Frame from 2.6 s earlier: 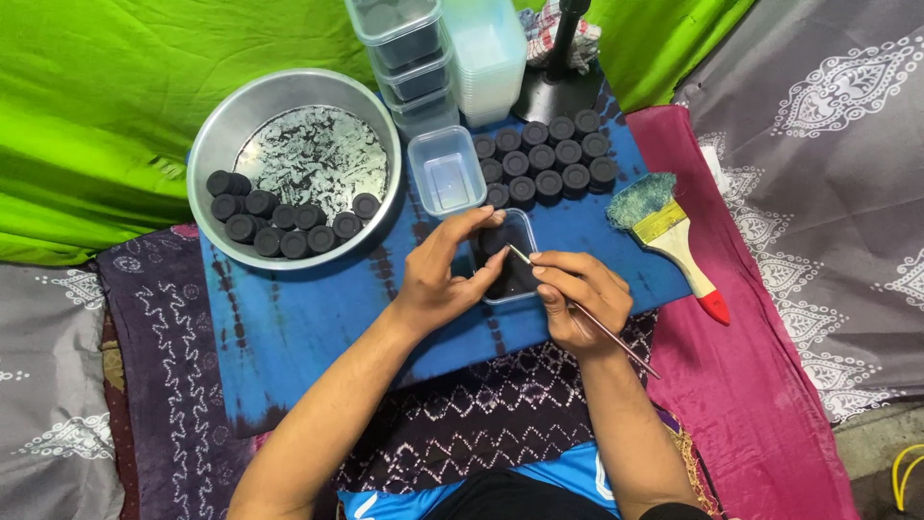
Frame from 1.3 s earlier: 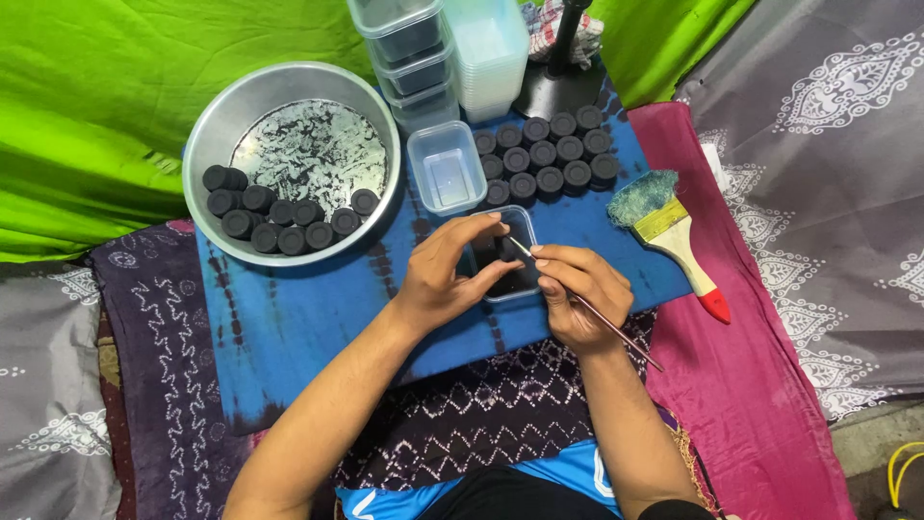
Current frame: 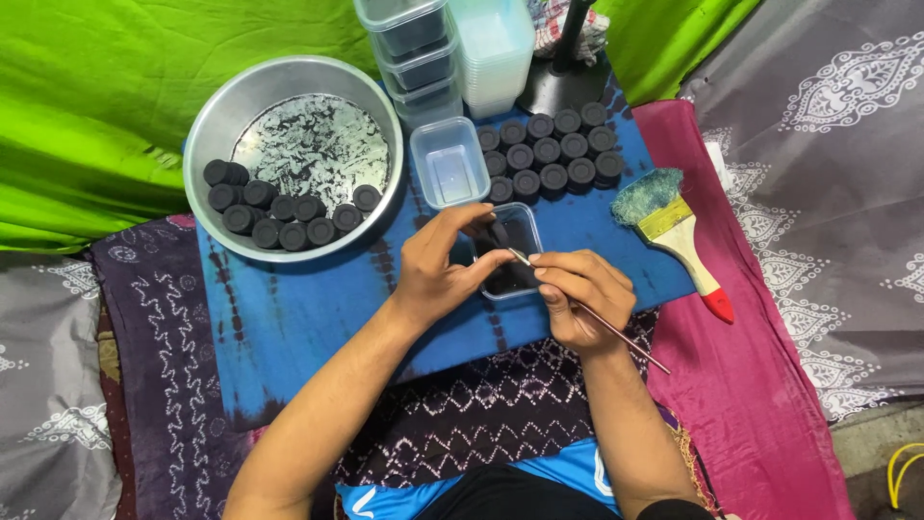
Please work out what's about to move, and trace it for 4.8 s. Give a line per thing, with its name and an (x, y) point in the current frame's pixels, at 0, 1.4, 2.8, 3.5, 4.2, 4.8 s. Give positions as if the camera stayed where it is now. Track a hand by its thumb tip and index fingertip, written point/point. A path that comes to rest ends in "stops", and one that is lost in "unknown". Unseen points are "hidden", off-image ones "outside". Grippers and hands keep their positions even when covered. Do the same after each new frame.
left hand: (514, 245)/(491, 208) (506, 241)/(474, 193) (508, 240)/(476, 194) (518, 254)/(503, 216) (515, 252)/(499, 210) (512, 244)/(478, 194)

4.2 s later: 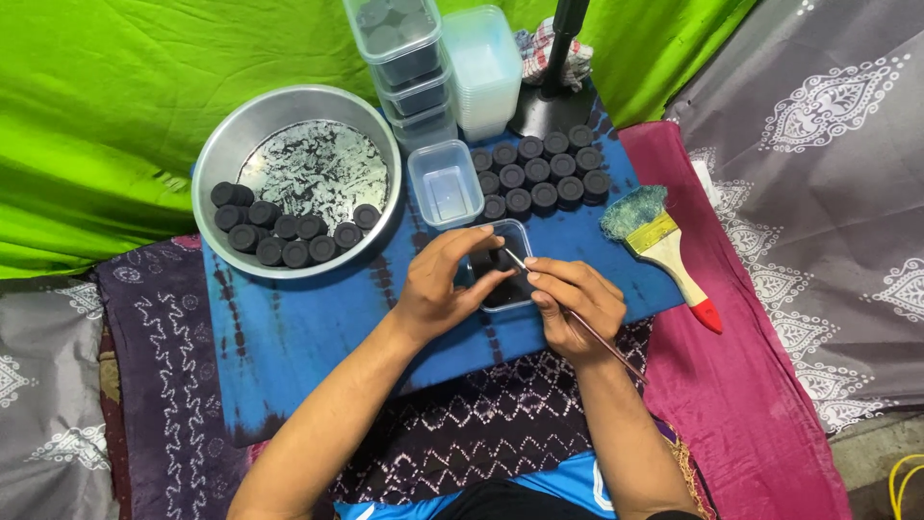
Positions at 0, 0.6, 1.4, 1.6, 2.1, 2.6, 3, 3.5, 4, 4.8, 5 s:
black charcoal disc: (494, 259) (484, 251) (486, 255) (486, 255) (489, 252) (466, 238) (464, 240) (450, 234) (451, 227) stops
thin brown-handled brush: (575, 315) (574, 322) (586, 325) (586, 324) (594, 316) (585, 290) (566, 285) (557, 301) (574, 275) (518, 279) (516, 275)
left hand: (508, 265)/(492, 226) (505, 258)/(471, 211) (512, 271)/(467, 206) (509, 275)/(464, 204) (501, 268)/(476, 208) (462, 232)/(469, 213) (464, 235)/(467, 214) (444, 222)/(450, 203) (444, 214)/(452, 199) stops
right hand: (532, 294)/(522, 278) (531, 304)/(519, 288) (540, 308)/(528, 293) (539, 305)/(528, 293) (559, 292)/(547, 278) (557, 256)/(543, 247) (534, 244)/(522, 236) (524, 257)/(508, 250) (547, 250)/(548, 243) (525, 256)/(501, 257) (523, 252)/(499, 249)

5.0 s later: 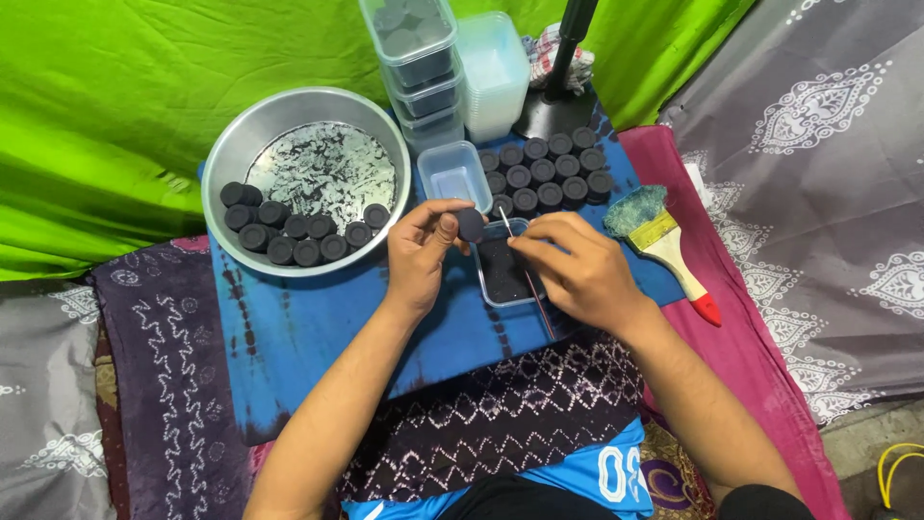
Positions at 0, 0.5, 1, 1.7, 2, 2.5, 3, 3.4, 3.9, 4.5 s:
black charcoal disc: (469, 225) (481, 241) (485, 246) (594, 137) (584, 132) stops
left hand: (451, 211)/(465, 203) (472, 242)/(465, 216) (474, 242)/(468, 213) (501, 239)/(495, 245) (492, 234)/(491, 236) (495, 243)/(497, 237) (498, 243)/(497, 240) (505, 239)/(493, 245) (491, 243)/(495, 241) (535, 264)/(543, 258)
right hand: (534, 247)/(511, 245) (481, 256)/(477, 225) (485, 252)/(477, 230) (588, 149)/(605, 131) (577, 147)/(593, 132) (574, 146)/(591, 137) (576, 146)/(591, 135) (638, 222)/(662, 216) (660, 273)/(686, 262) (657, 266)/(669, 260)

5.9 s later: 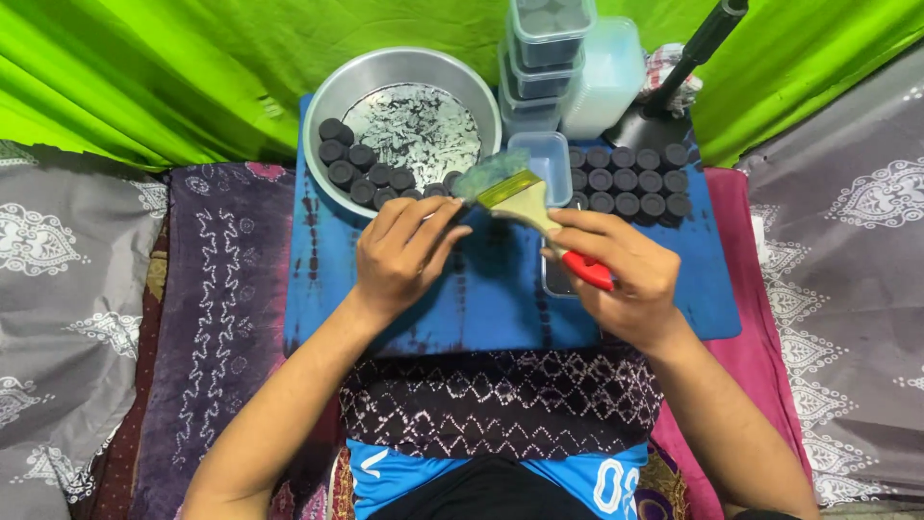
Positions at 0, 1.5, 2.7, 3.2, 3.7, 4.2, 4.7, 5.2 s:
wide paintbrush with red-tipped handle: (527, 207) (441, 226) (402, 247) (381, 213) (437, 276) (370, 212) (369, 204) (350, 207)
round metal basin: (403, 133) (415, 250) (432, 249) (429, 248) (434, 249) (434, 246) (438, 250) (441, 250)
left hand: (467, 220)/(460, 201) (384, 360)/(413, 348) (322, 202)/(325, 177) (324, 201)/(322, 180) (327, 205)/(321, 180) stops
right hand: (552, 249)/(547, 241) (490, 242)/(491, 227) (458, 272)/(453, 272) (445, 230)/(435, 235) (493, 293)/(500, 297) (415, 230)/(419, 233) (421, 221)/(424, 219) (408, 222)/(414, 219)

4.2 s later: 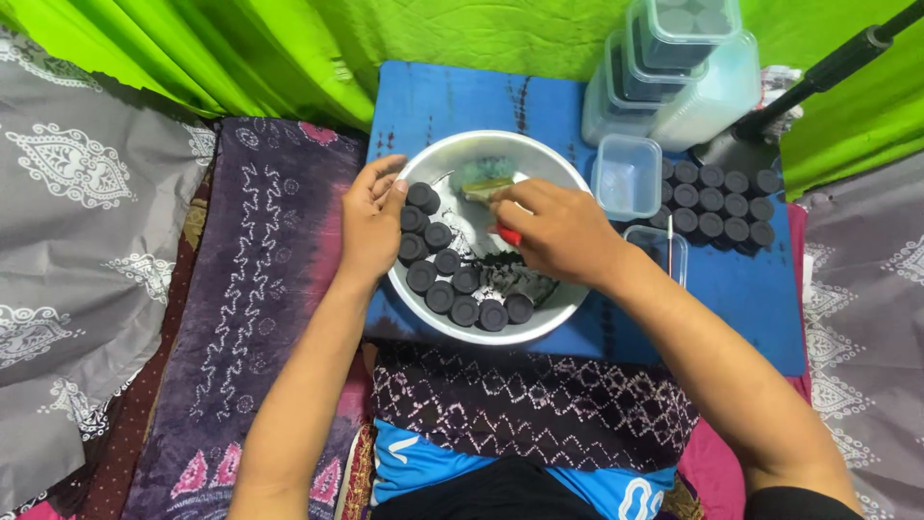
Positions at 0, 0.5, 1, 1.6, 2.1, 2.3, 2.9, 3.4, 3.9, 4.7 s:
wide paintbrush with red-tipped handle: (494, 195) (499, 187) (489, 188) (482, 184) (542, 258) (529, 196) (546, 235) (530, 266) (469, 187) (483, 193)
right hand: (502, 219)/(506, 223) (513, 211)/(518, 209) (501, 210)/(509, 208) (495, 200)/(504, 198) (558, 275)/(560, 270) (536, 213)/(550, 214) (564, 257)/(575, 258) (544, 290)/(548, 289) (472, 207)/(481, 205) (497, 215)/(497, 215)

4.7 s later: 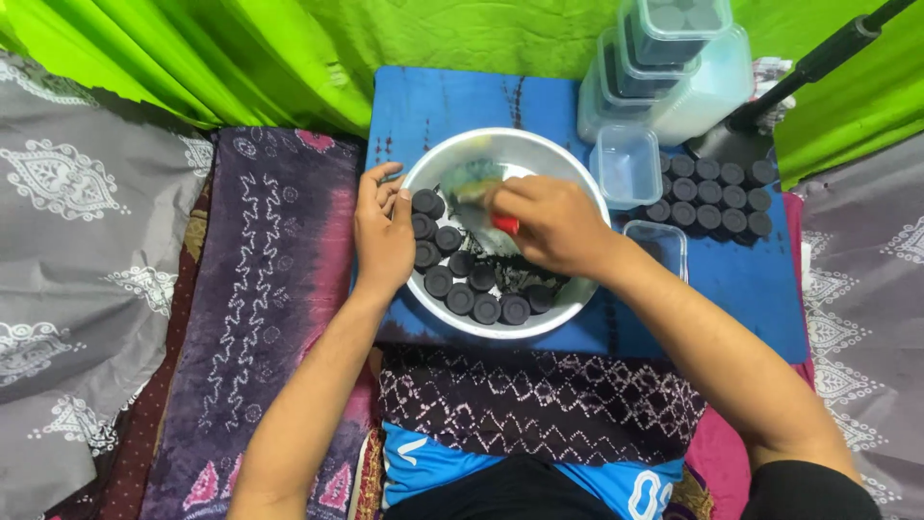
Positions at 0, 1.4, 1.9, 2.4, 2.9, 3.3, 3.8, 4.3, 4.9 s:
wide paintbrush with red-tipped handle: (484, 195) (532, 219) (560, 198) (567, 260) (552, 207) (547, 256) (515, 252) (491, 212) (532, 206)
right hand: (499, 216)/(499, 216) (541, 244)/(549, 243) (564, 221)/(569, 213) (568, 277)/(579, 274) (553, 215)/(563, 215) (558, 268)/(566, 265) (517, 263)/(530, 260) (496, 234)/(508, 236) (536, 228)/(544, 228)

